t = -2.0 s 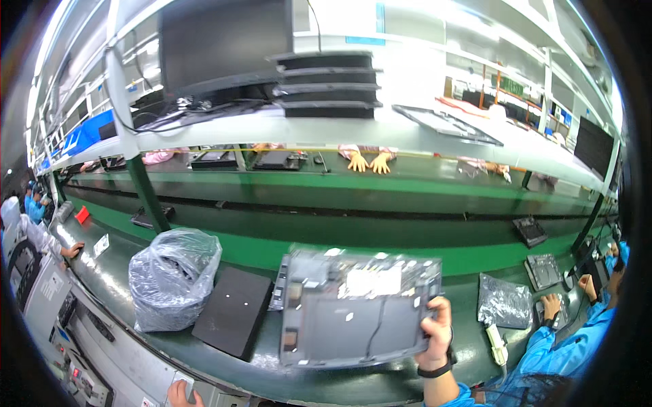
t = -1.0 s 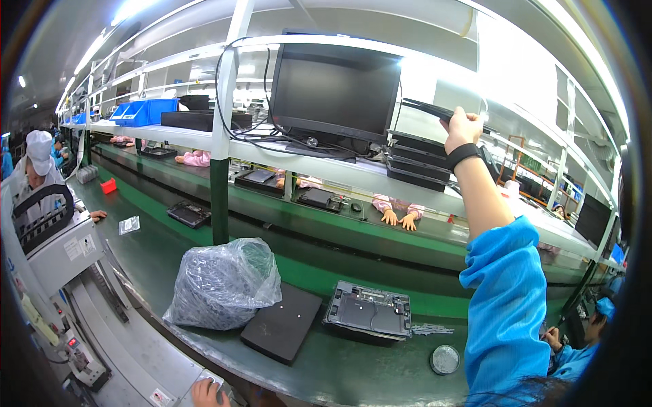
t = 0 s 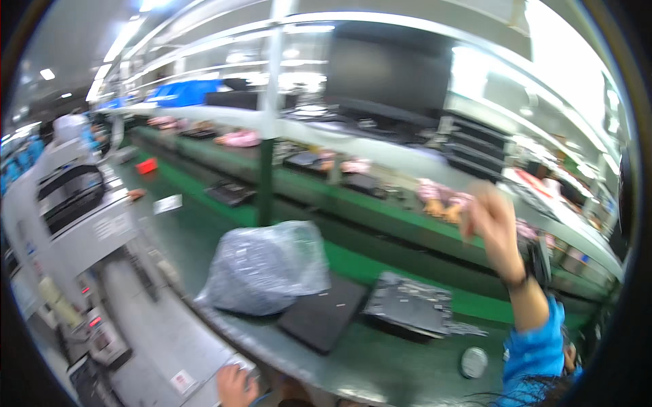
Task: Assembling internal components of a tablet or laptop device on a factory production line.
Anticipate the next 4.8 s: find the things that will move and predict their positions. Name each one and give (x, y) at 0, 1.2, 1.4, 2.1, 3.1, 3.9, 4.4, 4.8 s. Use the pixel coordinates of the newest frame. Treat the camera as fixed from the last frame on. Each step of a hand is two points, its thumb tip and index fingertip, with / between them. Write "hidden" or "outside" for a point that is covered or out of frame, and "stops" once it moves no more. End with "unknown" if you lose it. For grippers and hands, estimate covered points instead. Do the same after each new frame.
left hand: (253, 379)/(247, 369) (183, 381)/(180, 375) (94, 399)/(90, 399) unknown
right hand: (475, 214)/(472, 220) (374, 359)/(366, 356) (376, 355)/(367, 351) (370, 359)/(368, 360) (372, 357)/(370, 359) (376, 354)/(373, 355) stops

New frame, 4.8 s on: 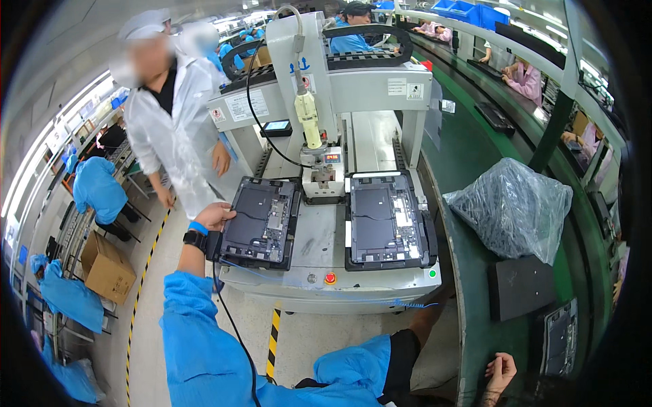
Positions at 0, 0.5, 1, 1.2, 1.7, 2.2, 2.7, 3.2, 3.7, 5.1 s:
open gray laptop chassis: (259, 221) (298, 293) (440, 352) (475, 374) (495, 398) outside (500, 404) (505, 401) (506, 399) (491, 404)
left hand: (234, 208)/(235, 208) (279, 323)/(287, 292) (387, 360)/(408, 352) (388, 323)/(432, 328) (450, 367)/(462, 346) (457, 354)/(463, 349) (440, 376)/(455, 348) (439, 381)/(458, 350) (430, 381)/(451, 351) (438, 361)/(443, 348)
right hand: (500, 356)/(498, 356) (494, 356)/(490, 355) (494, 373)/(499, 356) (519, 377)/(519, 367) (535, 393)/(523, 388) unknown

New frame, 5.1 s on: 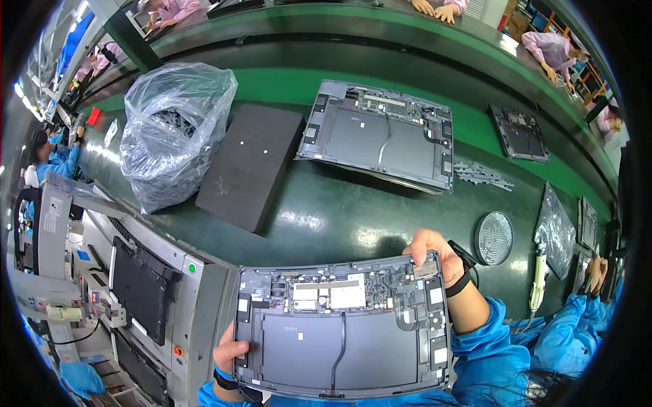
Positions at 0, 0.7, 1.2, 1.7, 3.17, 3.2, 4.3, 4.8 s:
open gray laptop chassis: (341, 328) (347, 330) (349, 335) (353, 339) (324, 331) (323, 331) (249, 297) (233, 315)
left hand: (240, 344)/(256, 310) (255, 349)/(264, 313) (264, 360)/(271, 316) (274, 373)/(273, 324) (255, 379)/(249, 334) (252, 377)/(247, 335) (242, 329)/(232, 299) (213, 332)/(218, 319)
right hand: (453, 279)/(417, 259) (464, 270)/(432, 255) (466, 272)/(440, 258) (470, 285)/(445, 270) (394, 294)/(378, 262) (394, 297)/(377, 267) (312, 312)/(306, 284) (259, 201)/(272, 206)

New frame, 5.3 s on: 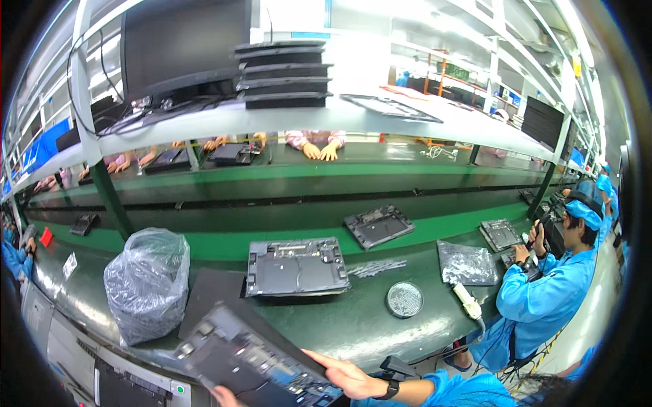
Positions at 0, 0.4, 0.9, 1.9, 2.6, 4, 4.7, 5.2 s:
open gray laptop chassis: (260, 364) (314, 330) (433, 111) (282, 24) hidden hidden hidden hidden
black foam pad: (280, 336) (340, 250) (410, 121) (281, 32) hidden hidden hidden hidden
open gray laptop chassis: (379, 226) (379, 226) (379, 226) (379, 226) (379, 226) (349, 322) (337, 339) (298, 349)
left hand: (223, 384)/(221, 371) (293, 352)/(283, 333) (310, 358)/(304, 347) (315, 363)/(315, 356) (312, 367)/(311, 360) (308, 364)/(274, 335) (279, 377)/(250, 346) (240, 387)/(210, 354)
right hand: (324, 375)/(305, 350) (364, 353)/(362, 330) (475, 153)/(459, 146) (315, 10)/(313, 14) (359, 233)/(356, 219) (416, 335)/(420, 305) (410, 359)/(407, 339) (352, 374)/(337, 337)

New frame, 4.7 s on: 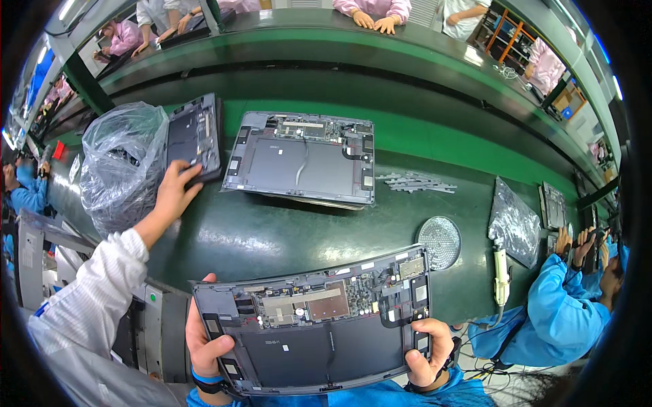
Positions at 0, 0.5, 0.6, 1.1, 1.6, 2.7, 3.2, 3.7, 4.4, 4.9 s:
open gray laptop chassis: (316, 326) (236, 333) (210, 333) (218, 319) (215, 322) (155, 325) hidden hidden hidden hidden
left hand: (229, 338)/(211, 274) (180, 339)/(162, 279) (173, 335)/(158, 277) (170, 327)/(165, 289) (193, 175)/(187, 144) (123, 301)/(140, 280) (255, 275)/(250, 265) (265, 287)/(256, 269) (271, 294)/(259, 274) (271, 295)/(262, 274)
right hand: (412, 357)/(422, 323) (327, 364)/(318, 319) (315, 354)/(300, 311) (321, 336)/(325, 242) (326, 332)/(302, 272) (343, 365)/(290, 317) (348, 311)/(336, 304) (351, 307)/(341, 303) (346, 310)/(339, 304) (343, 309)/(335, 304)

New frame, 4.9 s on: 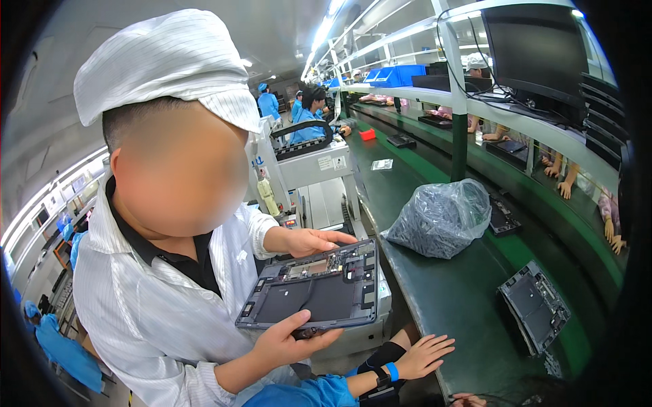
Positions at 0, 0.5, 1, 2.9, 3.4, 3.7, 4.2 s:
left hand: (440, 360)/(453, 346) (340, 339)/(340, 325) (310, 332)/(316, 326) (378, 352)/(378, 349) (373, 343)/(368, 341) (369, 345)/(364, 342) (392, 357)/(389, 349)
right hand: (456, 404)/(455, 398) (459, 402)/(457, 398) outside/(457, 394) (487, 354)/(469, 360) (520, 393)/(508, 382) (507, 391)/(497, 368) (512, 322)/(501, 327)

